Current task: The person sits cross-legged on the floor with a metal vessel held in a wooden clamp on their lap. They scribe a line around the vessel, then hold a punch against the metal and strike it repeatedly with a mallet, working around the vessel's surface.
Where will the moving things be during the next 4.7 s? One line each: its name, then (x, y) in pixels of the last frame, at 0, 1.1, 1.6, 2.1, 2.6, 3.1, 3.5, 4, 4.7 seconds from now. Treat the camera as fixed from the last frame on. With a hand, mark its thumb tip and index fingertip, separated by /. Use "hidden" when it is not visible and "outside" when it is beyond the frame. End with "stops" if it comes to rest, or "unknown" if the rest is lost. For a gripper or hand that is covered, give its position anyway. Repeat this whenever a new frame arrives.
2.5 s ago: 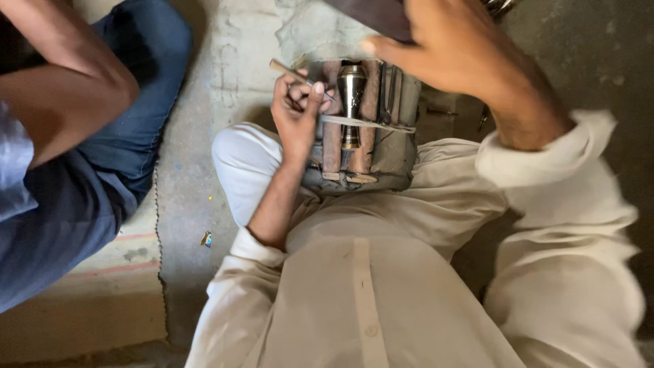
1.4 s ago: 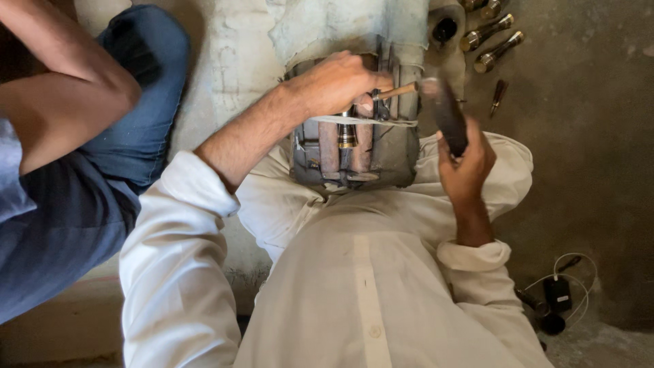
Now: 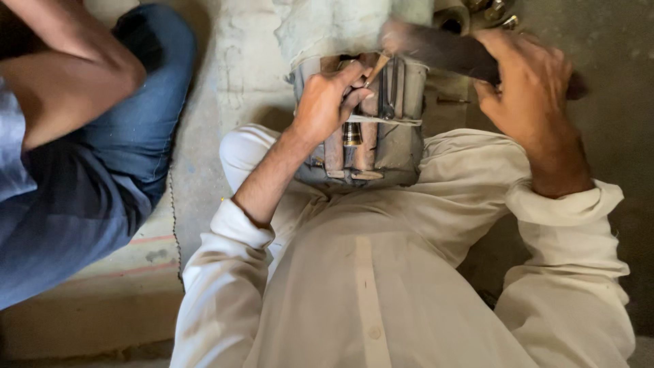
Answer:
small wooden-handled punch: (374, 73) (393, 93) (392, 110) (304, 70) (310, 86) (378, 92) (378, 91) (342, 76) (347, 83)
dark flat wooden mallet: (476, 58) (480, 101) (469, 139) (397, 62) (357, 62) (445, 99) (473, 104) (462, 84) (474, 29)
left hand: (369, 93)/(367, 69) (375, 106)/(394, 87) (371, 112)/(395, 101) (316, 87)/(312, 67) (324, 106)/(320, 87) (369, 106)/(367, 92) (362, 98)/(370, 90) (357, 91)/(347, 84) (361, 95)/(347, 88)
right hand: (478, 79)/(479, 40) (463, 121)/(483, 106) (444, 144)/(463, 135) (378, 88)/(386, 63) (339, 84)/(365, 56) (427, 122)/(431, 108) (472, 117)/(482, 90) (454, 110)/(469, 83) (469, 49)/(447, 12)

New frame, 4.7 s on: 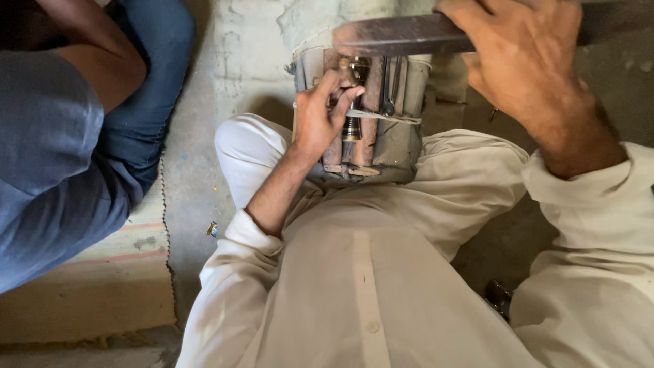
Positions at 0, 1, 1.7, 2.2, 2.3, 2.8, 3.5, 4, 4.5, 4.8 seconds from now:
small wooden-handled punch: (345, 78) (380, 82) (387, 73) (388, 78) (388, 76) (366, 70) (356, 81) (362, 72) (377, 71) (336, 57)
dark flat wooden mallet: (475, 31) (485, 74) (468, 92) (460, 103) (471, 95) (472, 56) (463, 58) (474, 62) (469, 72) (451, 88)
left hand: (359, 90)/(345, 83) (368, 95)/(377, 76) (376, 90)/(386, 66) (372, 89)/(380, 71) (370, 91)/(378, 72) (363, 87)/(361, 69) (359, 94)/(350, 78) (361, 86)/(358, 62) (362, 88)/(373, 65) (346, 80)/(343, 62)
right hand: (469, 51)/(450, 12) (482, 93)/(494, 70) (448, 117)/(469, 99) (457, 121)/(469, 99) (457, 113)/(482, 88) (462, 75)/(477, 52) (462, 76)/(461, 41) (469, 80)/(471, 45) (460, 89)/(479, 69) (437, 110)/(452, 88)

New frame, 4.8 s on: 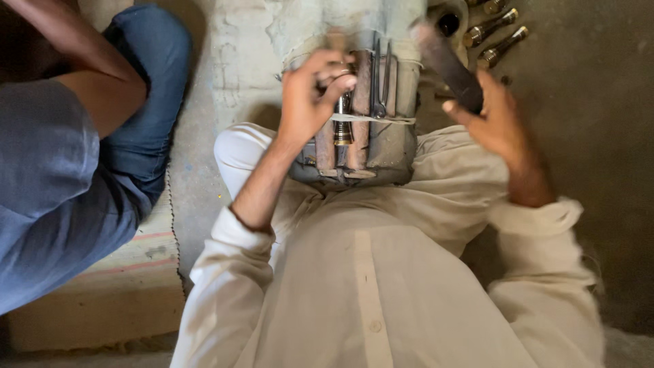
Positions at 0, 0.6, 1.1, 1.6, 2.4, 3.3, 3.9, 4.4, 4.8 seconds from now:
small wooden-handled punch: (338, 56) (334, 90) (336, 73) (335, 76) (309, 110) (384, 77) (378, 73) (346, 68) (345, 85)
dark flat wooden mallet: (458, 80) (395, 130) (399, 116) (403, 120) (360, 54) (459, 92) (470, 75) (458, 33) (462, 32)
left hand: (349, 79)/(345, 61) (351, 101)/(343, 87) (352, 82)/(344, 70) (355, 85)/(346, 72) (322, 119)/(318, 105) (368, 89)/(381, 72) (367, 91)/(364, 75) (359, 84)/(346, 69) (360, 88)/(344, 83)
right hand: (444, 103)/(460, 79) (373, 135)/(379, 127) (376, 121)/(379, 115) (379, 124)/(382, 114) (337, 82)/(365, 47) (453, 105)/(471, 77) (468, 89)/(474, 59) (470, 55)/(460, 20) (461, 44)/(440, 20)

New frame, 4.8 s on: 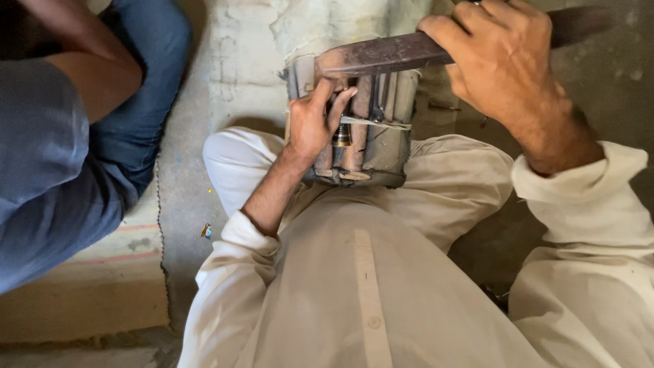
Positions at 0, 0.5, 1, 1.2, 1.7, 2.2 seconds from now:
small wooden-handled punch: (338, 86) (353, 77) (370, 70) (374, 69) (363, 63) (342, 67)
dark flat wooden mallet: (455, 44) (464, 48) (457, 78) (477, 71) (471, 52) (452, 10)
left hand: (353, 90)/(338, 84) (354, 91)/(353, 76) (359, 88)/(366, 64) (363, 85)/(365, 68) (361, 80)/(355, 65) (352, 81)/(340, 70)
right hand: (453, 55)/(435, 30) (462, 68)/(471, 38) (440, 90)/(462, 78) (461, 78)/(478, 59) (470, 71)/(478, 32) (460, 33)/(458, 1)

